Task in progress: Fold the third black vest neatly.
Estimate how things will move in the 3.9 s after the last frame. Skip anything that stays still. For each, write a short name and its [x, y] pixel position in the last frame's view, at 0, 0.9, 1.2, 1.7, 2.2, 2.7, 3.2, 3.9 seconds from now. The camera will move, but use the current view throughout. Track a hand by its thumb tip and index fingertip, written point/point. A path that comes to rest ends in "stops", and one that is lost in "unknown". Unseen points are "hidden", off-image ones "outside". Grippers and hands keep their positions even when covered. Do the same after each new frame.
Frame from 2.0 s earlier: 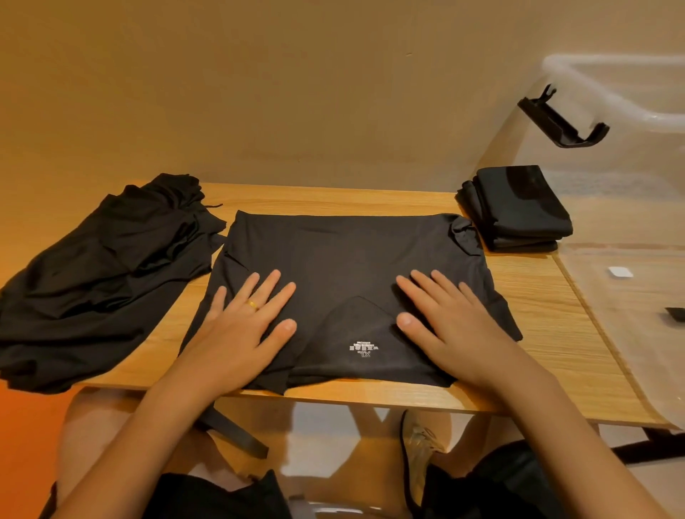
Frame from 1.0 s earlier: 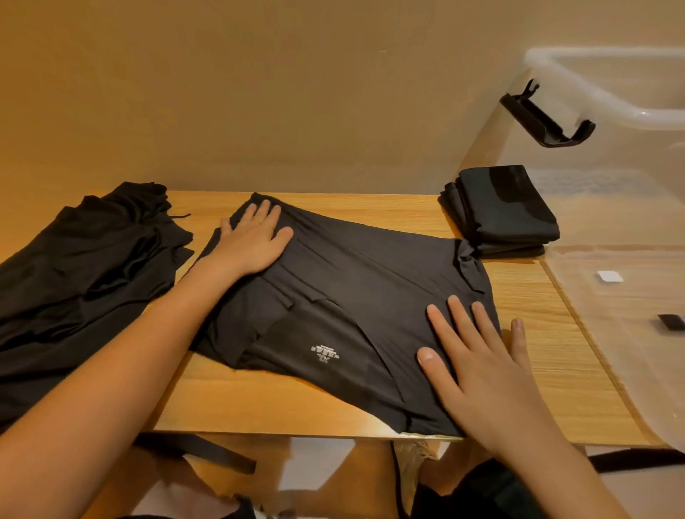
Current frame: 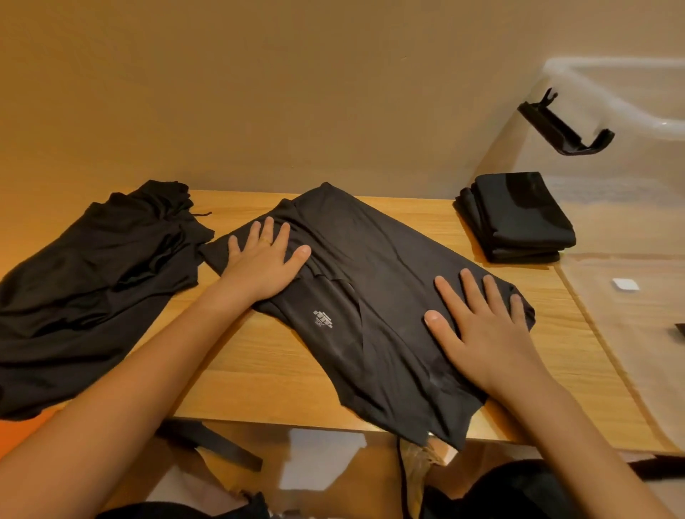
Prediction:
black V-neck vest: [372, 300] [362, 309] [359, 311] [361, 319] [368, 321] [364, 318] [360, 306] [362, 304]
left hand: [308, 245]/[286, 222] [348, 349]/[348, 293] [325, 436]/[359, 372] [262, 427]/[309, 379] [293, 222]/[275, 204] [291, 194]/[286, 178] [283, 368]/[305, 326] [281, 396]/[310, 362]
right hand: [431, 306]/[443, 270] [444, 319]/[443, 273] [431, 339]/[432, 289] [421, 339]/[428, 297] [380, 220]/[384, 200] [393, 209]/[411, 190] [414, 311]/[404, 279] [455, 429]/[429, 400]

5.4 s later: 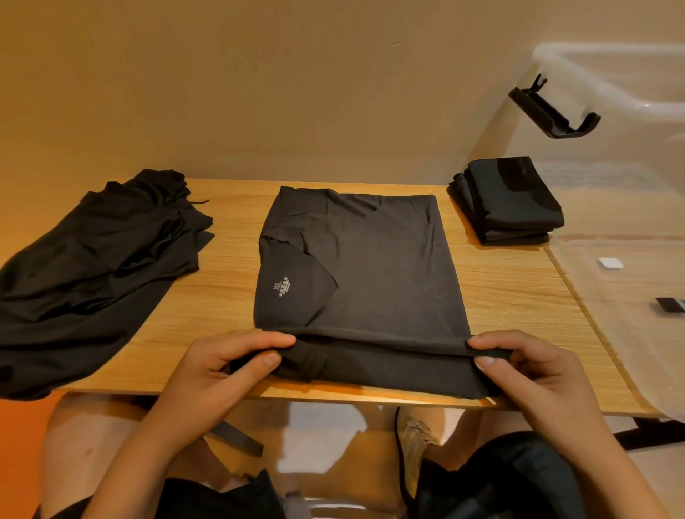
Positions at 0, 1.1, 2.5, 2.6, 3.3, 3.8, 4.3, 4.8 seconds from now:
left hand: [285, 358]/[296, 334] [278, 295]/[286, 274] [320, 313]/[310, 267] [309, 305]/[296, 264] [315, 306]/[304, 261] [280, 292]/[281, 255] [285, 283]/[279, 248] [283, 199]/[272, 205]
right hand: [478, 361]/[473, 351] [431, 293]/[423, 276] [383, 332]/[385, 281] [391, 329]/[394, 278] [374, 325]/[375, 275] [383, 323]/[383, 273] [386, 312]/[382, 269] [423, 206]/[421, 195]

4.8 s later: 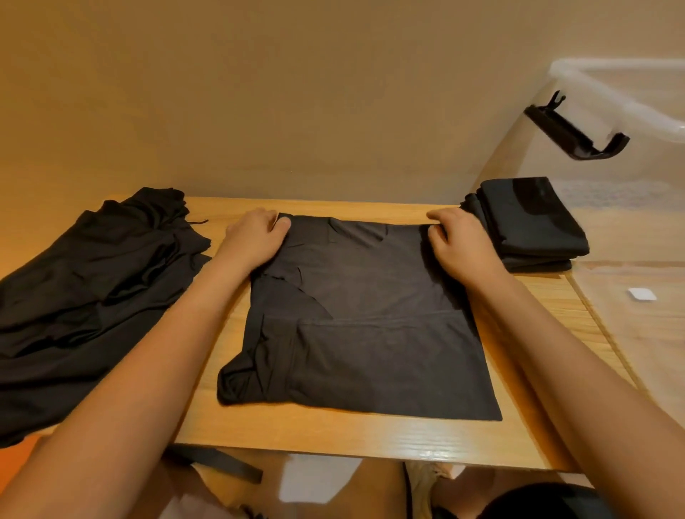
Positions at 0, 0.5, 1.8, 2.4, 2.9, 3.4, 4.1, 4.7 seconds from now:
black V-neck vest: [359, 316] [360, 325] [359, 322] [359, 329] [360, 340] stops
left hand: [285, 219]/[274, 225] [289, 224]/[297, 207] [288, 220]/[289, 200] [253, 252]/[261, 232] [245, 304]/[260, 281] [264, 255]/[258, 239] [285, 243]/[292, 224] [330, 298]/[325, 260]
right hand: [433, 228]/[431, 216] [430, 232]/[427, 209] [423, 225]/[427, 201] [438, 264]/[435, 227] [463, 322]/[448, 281] [432, 281]/[433, 264] [417, 265]/[409, 245] [405, 306]/[409, 264]

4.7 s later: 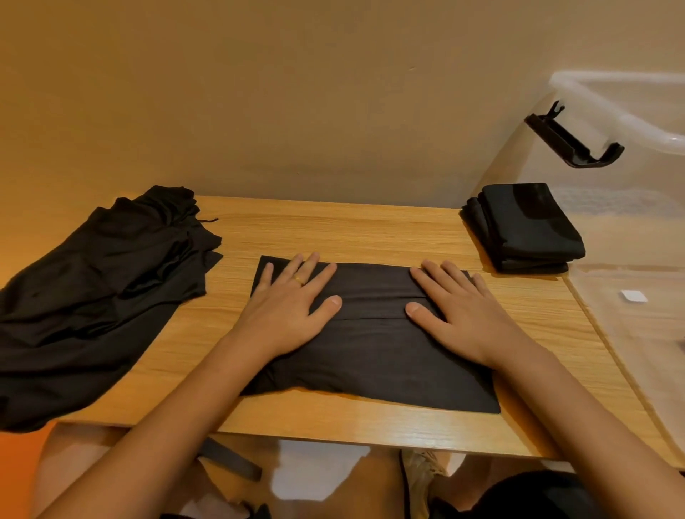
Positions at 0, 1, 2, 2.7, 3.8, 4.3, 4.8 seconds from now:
black V-neck vest: [369, 334] [367, 333] [367, 324] [358, 304] [359, 299] [360, 314] [361, 315]
left hand: [338, 295]/[333, 259] [324, 274]/[329, 251] [265, 254]/[273, 244] [245, 274]/[260, 254] [253, 259]/[271, 242] [246, 317]/[266, 297] [263, 259]/[278, 243]
right hand: [410, 303]/[413, 264] [427, 281]/[420, 260] [462, 261]/[452, 258] [469, 273]/[460, 248] [465, 268]/[456, 239] [475, 317]/[464, 280] [464, 285]/[448, 264]

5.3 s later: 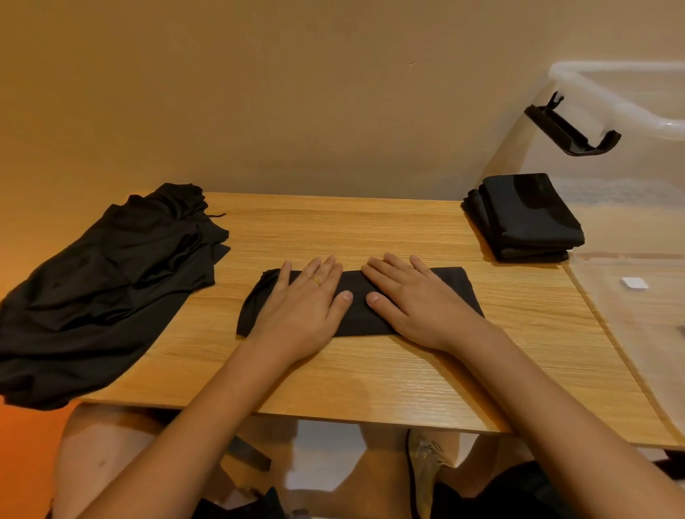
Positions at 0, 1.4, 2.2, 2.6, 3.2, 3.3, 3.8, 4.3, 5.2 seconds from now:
black V-neck vest: [360, 303] [361, 303] [327, 317] [328, 314] [339, 311] [339, 309] [344, 305] stops
left hand: [349, 289]/[340, 258] [295, 286]/[297, 283] [297, 336]/[306, 355] [261, 355]/[287, 343] [310, 353]/[325, 326] [313, 339]/[325, 323] [311, 297]/[326, 305] [329, 315]/[324, 276] [331, 325]/[318, 274]
right hand: [369, 293]/[363, 262] [430, 280]/[430, 273] [336, 224]/[329, 206] [363, 321]/[344, 306] [343, 427]/[329, 328] [340, 416]/[334, 318] [374, 324]/[365, 297] [367, 314]/[375, 273] [371, 315]/[371, 269]

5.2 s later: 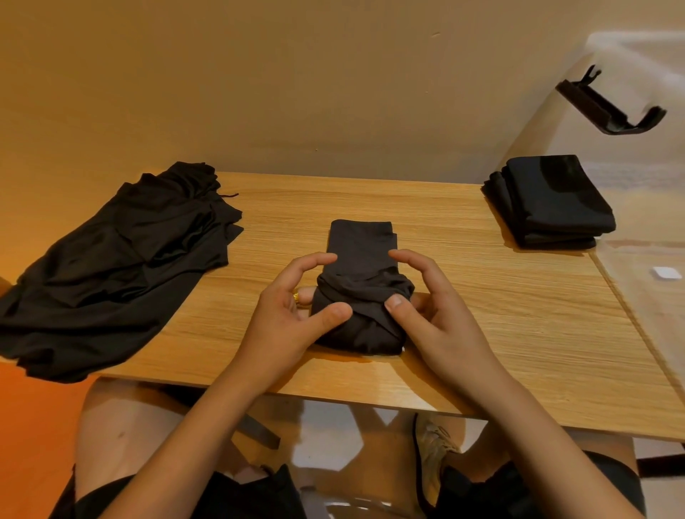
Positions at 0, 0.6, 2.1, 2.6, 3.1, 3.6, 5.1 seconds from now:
black V-neck vest: [362, 288] [360, 290] [364, 288] [364, 290] [362, 284] [373, 274] [562, 290]
left hand: [347, 307]/[335, 256] [329, 288]/[331, 256] [358, 261]/[356, 224] [358, 267]/[355, 226] [352, 274]/[325, 226] [354, 269]/[350, 215] [563, 283]/[556, 238]
right hand: [388, 299]/[390, 252] [384, 311]/[387, 271] [367, 261]/[365, 223] [368, 268]/[371, 231] [376, 276]/[384, 229] [398, 265]/[393, 224] [570, 276]/[575, 237]

